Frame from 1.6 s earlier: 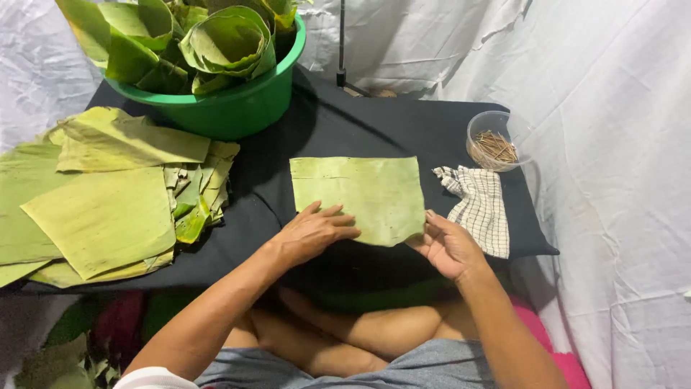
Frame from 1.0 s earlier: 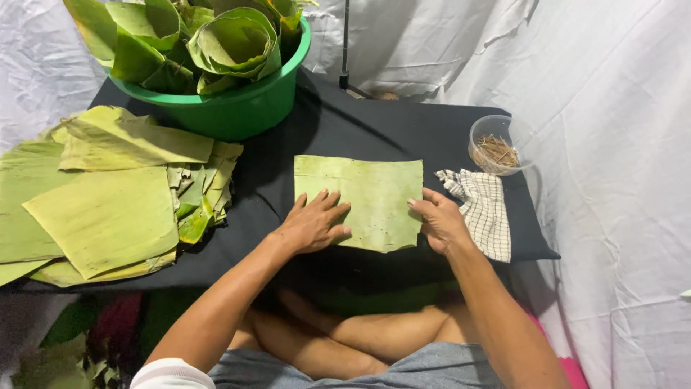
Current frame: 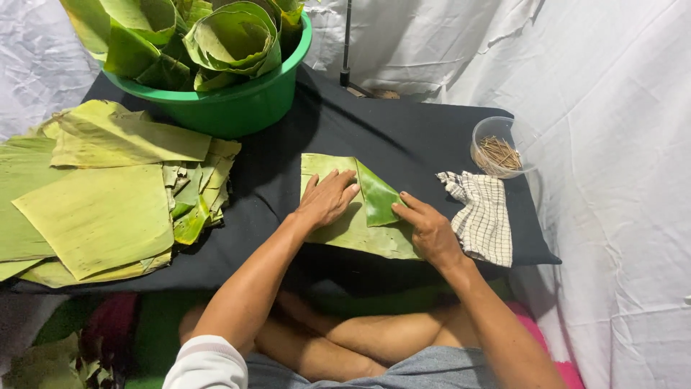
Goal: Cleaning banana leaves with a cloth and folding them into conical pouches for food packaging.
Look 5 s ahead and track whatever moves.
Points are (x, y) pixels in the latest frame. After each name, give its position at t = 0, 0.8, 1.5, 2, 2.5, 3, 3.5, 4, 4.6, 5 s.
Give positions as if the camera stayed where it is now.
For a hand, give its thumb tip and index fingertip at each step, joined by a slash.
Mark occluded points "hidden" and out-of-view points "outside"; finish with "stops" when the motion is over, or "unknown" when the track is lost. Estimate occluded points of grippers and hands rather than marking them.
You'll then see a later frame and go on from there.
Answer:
banana leaf piece: (365, 207) (365, 210) (366, 217) (364, 224) (361, 174) (367, 188) (363, 180) (369, 186) (360, 226) (357, 233)
left hand: (358, 187)/(355, 173) (352, 186)/(357, 175) (347, 209)/(358, 188) (338, 212)/(356, 198) (356, 186)/(349, 170) (367, 200)/(356, 183) (366, 196)/(348, 174) (361, 202)/(338, 174) (338, 197)/(323, 158) (341, 198)/(329, 163)
right hand: (411, 215)/(391, 204) (426, 211)/(412, 196) (407, 246)/(401, 244) (451, 252)/(453, 243) (416, 237)/(424, 212) (422, 214)/(415, 197) (362, 250)/(376, 206) (384, 245)/(391, 209) (380, 241)/(374, 210) (364, 234)/(366, 220)

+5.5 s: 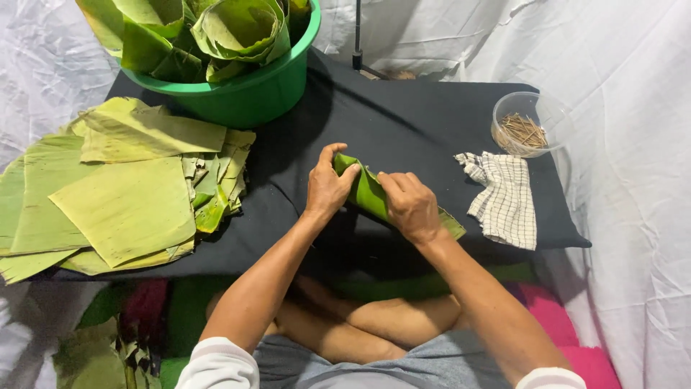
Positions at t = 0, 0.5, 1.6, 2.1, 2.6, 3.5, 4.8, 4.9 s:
banana leaf piece: (376, 198) (380, 204) (378, 210) (368, 207) (361, 208) (379, 196) (364, 190) (363, 191)
left hand: (358, 169)/(345, 147) (369, 192)/(371, 177) (368, 193)/(371, 185) (346, 193)/(332, 148) (347, 179)/(336, 164) (359, 198)/(334, 171) (347, 194)/(324, 173) (349, 197)/(328, 175)
right hand: (389, 180)/(378, 177) (392, 182)/(379, 180) (389, 200)/(388, 192) (390, 202)/(388, 200) (387, 204)/(385, 204) (365, 203)/(361, 199) (384, 203)/(388, 192) (387, 191)/(388, 187)

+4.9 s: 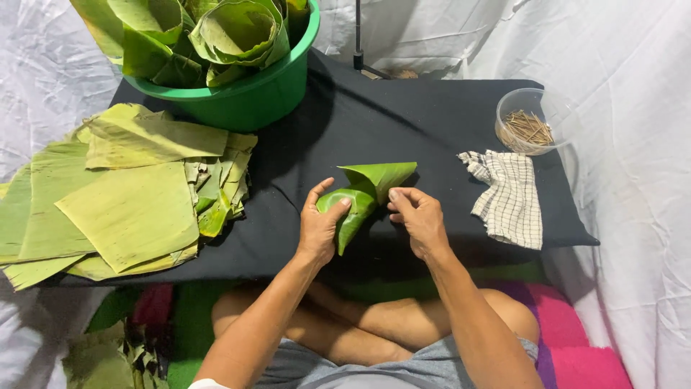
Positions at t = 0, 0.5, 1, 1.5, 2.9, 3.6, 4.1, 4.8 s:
banana leaf piece: (365, 194) (366, 198) (362, 194) (354, 196) (370, 163) (363, 186) (350, 202) (349, 200)
left hand: (350, 201)/(329, 179) (355, 209)/(335, 183) (344, 187)/(323, 169) (337, 172)/(327, 168) (351, 170)/(363, 163) (361, 194)/(339, 140) (361, 211)/(334, 150) (364, 206)/(325, 151)
right hand: (389, 194)/(390, 190) (387, 195)/(411, 168) (382, 216)/(375, 181) (382, 207)/(370, 185) (382, 215)/(387, 186) (385, 218)/(388, 190) (385, 213)/(380, 201) (371, 215)/(369, 196)

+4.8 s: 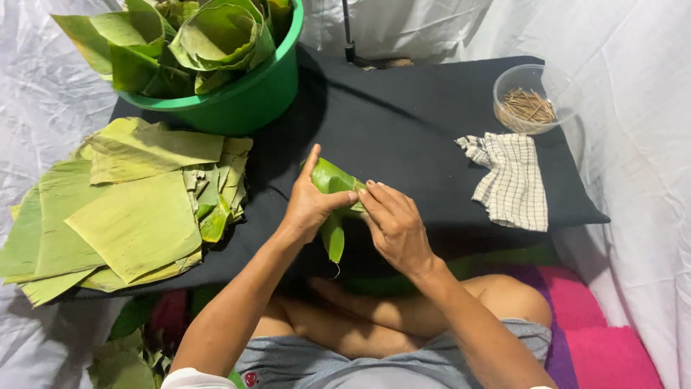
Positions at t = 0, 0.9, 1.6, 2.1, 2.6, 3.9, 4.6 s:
banana leaf piece: (340, 194) (343, 187) (345, 191) (364, 170) (397, 149) (403, 156) (404, 157)
left hand: (356, 199)/(313, 146) (353, 194)/(308, 145) (356, 200)/(342, 185) (372, 180)/(358, 165) (412, 158)/(396, 145) (416, 165)/(401, 154) (416, 166)/(401, 155)
right hand: (362, 209)/(359, 190) (398, 202)/(399, 190) (402, 205)/(403, 191) (467, 167)/(468, 159) (513, 110)/(510, 104) (490, 110)/(489, 102) (511, 98)/(503, 90)

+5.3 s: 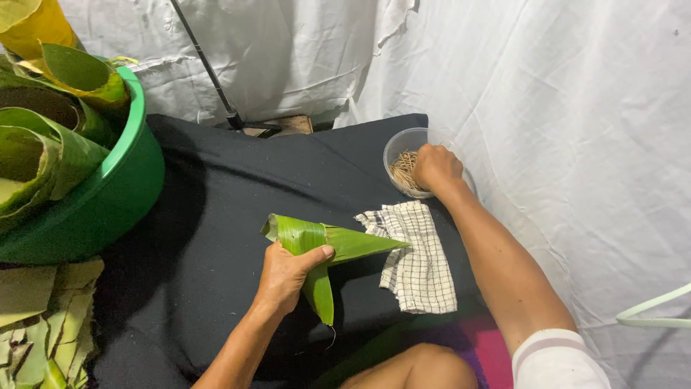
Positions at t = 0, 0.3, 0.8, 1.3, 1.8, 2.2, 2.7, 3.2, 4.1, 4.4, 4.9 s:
banana leaf piece: (320, 242) (313, 242) (303, 246) (267, 291) (236, 320) (242, 327) (250, 323) (261, 324) (250, 327) (240, 320) (276, 284)
wooden toothpick: hidden hidden hidden (310, 298) (278, 328) (279, 332) (281, 336) (287, 334) (277, 330) (258, 301) hidden
left hand: (335, 253)/(319, 239) (327, 252)/(312, 238) (317, 253)/(301, 239) (289, 296)/(271, 280) (268, 330)/(251, 316) (273, 341)/(261, 325) (271, 331)/(253, 311) (276, 329)/(265, 314) (264, 334)/(251, 316) (245, 323)/(234, 299) (263, 367)/(242, 294)
right hand: (423, 166)/(427, 165) (432, 147)/(429, 145) (427, 169)/(425, 168) (316, 302)/(313, 295) (285, 336)/(282, 335) (288, 335)/(285, 334) (289, 337)/(285, 325) (293, 330)/(310, 335) (304, 329)/(318, 329) (301, 334)/(298, 304) (317, 338)/(302, 314)

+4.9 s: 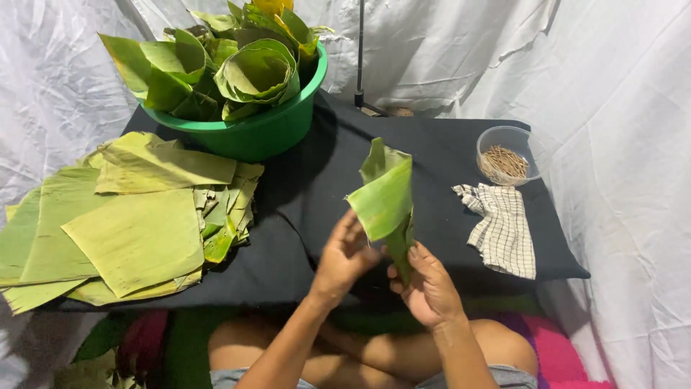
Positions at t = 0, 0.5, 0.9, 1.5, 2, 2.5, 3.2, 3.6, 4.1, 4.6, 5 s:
banana leaf piece: (389, 205) (385, 232) (383, 251) (387, 265) (392, 247) (386, 246) (394, 249) stops
left hand: (376, 256)/(362, 207) (377, 274)/(382, 233) (370, 282)/(377, 238) (362, 287)/(370, 243) (371, 291)/(372, 242) (374, 274)/(359, 237) (386, 287)/(367, 241) (392, 301)/(382, 241) (393, 300)/(380, 245) (393, 298)/(378, 246) (392, 298)/(373, 233)
right hand: (410, 254)/(397, 238) (422, 265)/(428, 220) (416, 304)/(389, 294) (418, 308)/(414, 306) (422, 280)/(429, 277) (398, 290)/(414, 265) (399, 277)/(412, 260) (406, 275)/(411, 264) (405, 269)/(415, 257) (407, 266)/(418, 259) (391, 282)/(405, 239)

